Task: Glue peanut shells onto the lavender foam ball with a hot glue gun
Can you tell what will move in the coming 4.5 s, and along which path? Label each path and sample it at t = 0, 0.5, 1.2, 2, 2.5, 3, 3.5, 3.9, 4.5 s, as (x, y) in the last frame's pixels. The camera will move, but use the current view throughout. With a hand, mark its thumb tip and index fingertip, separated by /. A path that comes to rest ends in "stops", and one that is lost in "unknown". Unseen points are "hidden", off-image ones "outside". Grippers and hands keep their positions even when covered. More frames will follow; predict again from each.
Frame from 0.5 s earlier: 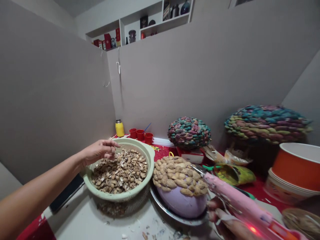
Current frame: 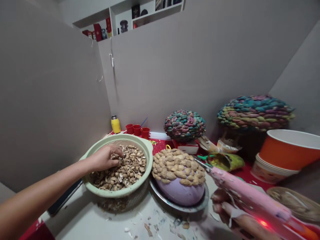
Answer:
pink hot glue gun: hidden hidden (283, 210) (267, 188) (260, 188) (265, 194) stops
peanut shell: hidden hidden (219, 197) (241, 193) (230, 188) (227, 192) (224, 192) (225, 194) (226, 195)
left hand: (119, 163)/(124, 160) (126, 149)/(123, 150) (228, 198)/(216, 193) (243, 196)/(223, 186) (250, 197)/(233, 185) (231, 191)/(222, 183) (232, 200)/(217, 184) (230, 199)/(218, 187) (233, 200)/(218, 188)

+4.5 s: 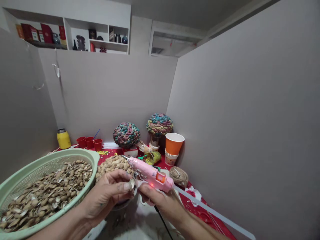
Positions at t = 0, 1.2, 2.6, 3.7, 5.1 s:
pink hot glue gun: (151, 175) (152, 174) (153, 174) hidden (144, 187)
peanut shell: (132, 183) (133, 184) (129, 181) (136, 191) hidden
left hand: (133, 185)/(130, 180) (135, 186)/(132, 184) (132, 180)/(127, 175) (133, 198)/(140, 197) (127, 188)/(128, 193)
right hand: (139, 182)/(146, 198) (139, 181)/(138, 201) (139, 177)/(147, 197) unknown

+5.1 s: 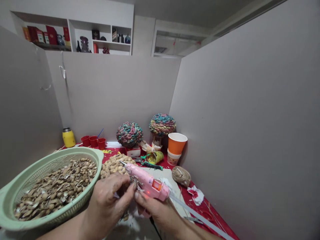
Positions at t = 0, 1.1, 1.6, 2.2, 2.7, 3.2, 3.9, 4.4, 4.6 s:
pink hot glue gun: (148, 183) (151, 180) (158, 175) (159, 173) (166, 166) (161, 174) (155, 175) (157, 173) (171, 163)
peanut shell: hidden hidden hidden hidden (135, 182) (131, 175) (134, 181) (140, 195) (148, 215)
left hand: (131, 184)/(133, 189) (128, 185)/(135, 180) (132, 183)/(131, 181) (140, 193)/(140, 183) (135, 183)/(135, 178) (132, 177)/(129, 170) (135, 176)/(136, 179) (144, 196)/(139, 200) (150, 208)/(143, 207)
right hand: (134, 189)/(141, 208) (137, 186)/(141, 206) (143, 179)/(144, 198) (144, 177)/(146, 194) (151, 168)/(150, 181) (147, 179)/(139, 192) (141, 183)/(136, 197) (144, 177)/(139, 190) (155, 165)/(149, 166)

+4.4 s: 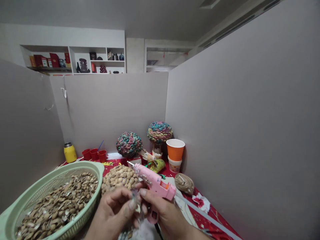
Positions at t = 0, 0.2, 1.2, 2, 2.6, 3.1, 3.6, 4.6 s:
pink hot glue gun: (154, 183) (166, 171) (150, 187) (161, 174) (153, 178) (151, 188) (153, 187) (151, 181)
peanut shell: (137, 205) (146, 227) (134, 198) (144, 186) (140, 194) (142, 209) (139, 200) (136, 200)
left hand: (140, 206)/(138, 211) (148, 218)/(142, 219) (133, 191)/(134, 193) outside (139, 195)/(143, 203) (141, 203)/(139, 198) (138, 199)/(133, 197) (137, 198)/(133, 195)
right hand: (141, 187)/(138, 202) (150, 174)/(147, 176) (138, 193)/(144, 200) (147, 182)/(150, 185) (144, 189)/(150, 195) (142, 199)/(148, 203) (141, 199)/(149, 203) (140, 195)/(140, 202)

